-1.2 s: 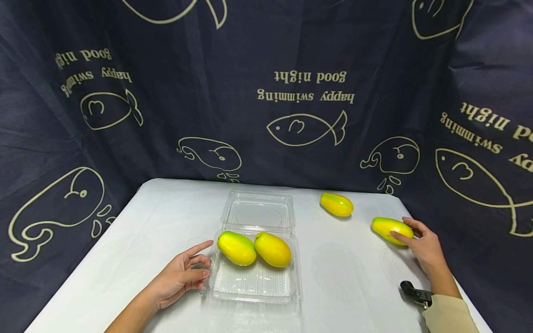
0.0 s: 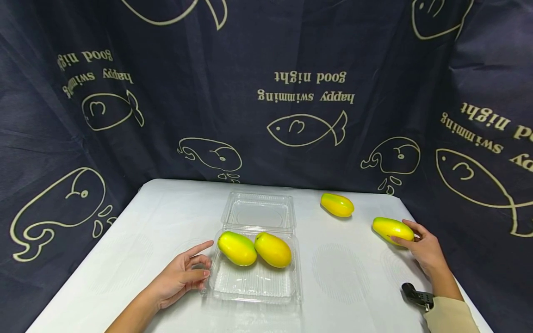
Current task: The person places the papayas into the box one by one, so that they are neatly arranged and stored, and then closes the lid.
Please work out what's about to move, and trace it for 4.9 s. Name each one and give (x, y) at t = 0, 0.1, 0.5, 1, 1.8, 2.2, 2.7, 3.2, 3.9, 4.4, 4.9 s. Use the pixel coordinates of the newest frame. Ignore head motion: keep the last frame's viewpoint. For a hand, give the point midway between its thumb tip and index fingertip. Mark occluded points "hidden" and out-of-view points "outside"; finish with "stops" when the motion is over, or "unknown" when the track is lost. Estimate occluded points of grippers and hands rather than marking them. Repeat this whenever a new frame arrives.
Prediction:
yellow-green papaya: (393, 231) (393, 231) (393, 231) (391, 232) (389, 235) (385, 236) (381, 237) (375, 240) (369, 242) (364, 243) (361, 244)
right hand: (399, 230) (399, 230) (399, 231) (398, 231) (396, 234) (392, 236) (388, 237) (382, 239) (376, 242) (372, 243) (368, 244)

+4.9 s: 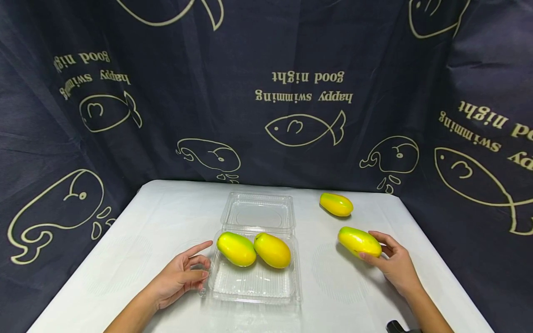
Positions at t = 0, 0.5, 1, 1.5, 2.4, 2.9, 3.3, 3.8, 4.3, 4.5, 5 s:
yellow-green papaya: (360, 243) (354, 245) (349, 247) (344, 247) (335, 248) (332, 248) (328, 251) (321, 253) (315, 255) (312, 256) (306, 256)
right hand: (367, 244) (361, 247) (358, 249) (353, 249) (344, 250) (340, 251) (338, 253) (330, 254) (324, 256) (321, 257) (316, 257)

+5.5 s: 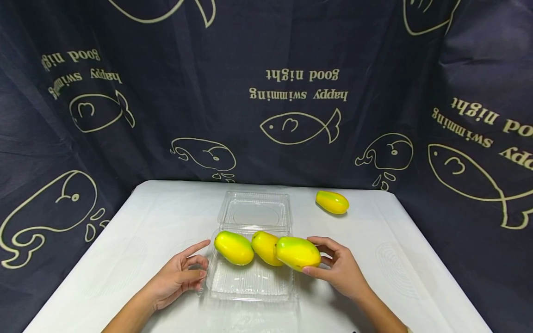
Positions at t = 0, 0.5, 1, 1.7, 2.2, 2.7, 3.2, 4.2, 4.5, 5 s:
yellow-green papaya: (298, 253) (294, 253) (290, 253) (287, 253) (281, 255) (276, 258) (270, 261) (262, 265) (258, 266) (252, 268)
right hand: (306, 255) (301, 254) (298, 255) (294, 255) (290, 257) (284, 259) (278, 261) (270, 265) (267, 267) (261, 269)

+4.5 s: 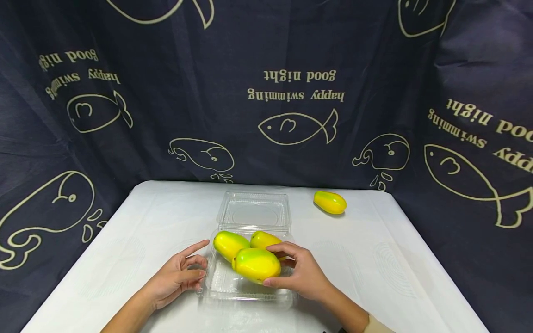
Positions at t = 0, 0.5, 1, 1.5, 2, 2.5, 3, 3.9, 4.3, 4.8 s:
yellow-green papaya: (257, 265) (251, 267) (248, 266) (244, 268) (241, 269) (239, 269) (236, 271) (232, 274) stops
right hand: (265, 267) (259, 268) (254, 269) (252, 269) (250, 270) (247, 271) (244, 273) (241, 277) stops

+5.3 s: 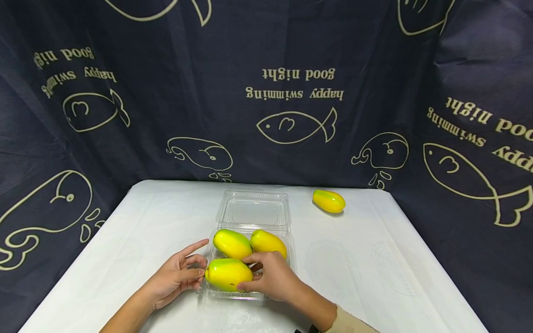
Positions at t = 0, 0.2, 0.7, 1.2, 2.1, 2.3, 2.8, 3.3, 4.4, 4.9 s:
right hand: (237, 278) (238, 278) (238, 278) (243, 274) (259, 261) (267, 255) (283, 238) (298, 226) (320, 209) (326, 206)

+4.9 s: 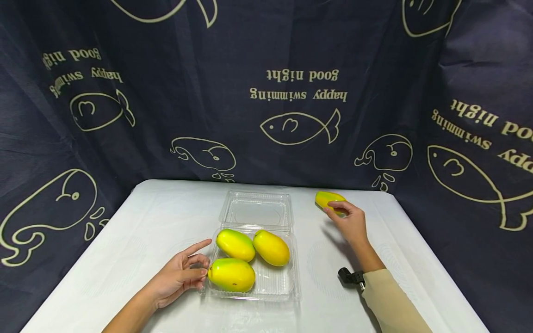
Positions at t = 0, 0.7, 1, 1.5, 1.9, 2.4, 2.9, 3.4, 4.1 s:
right hand: (328, 207) (336, 204) stops

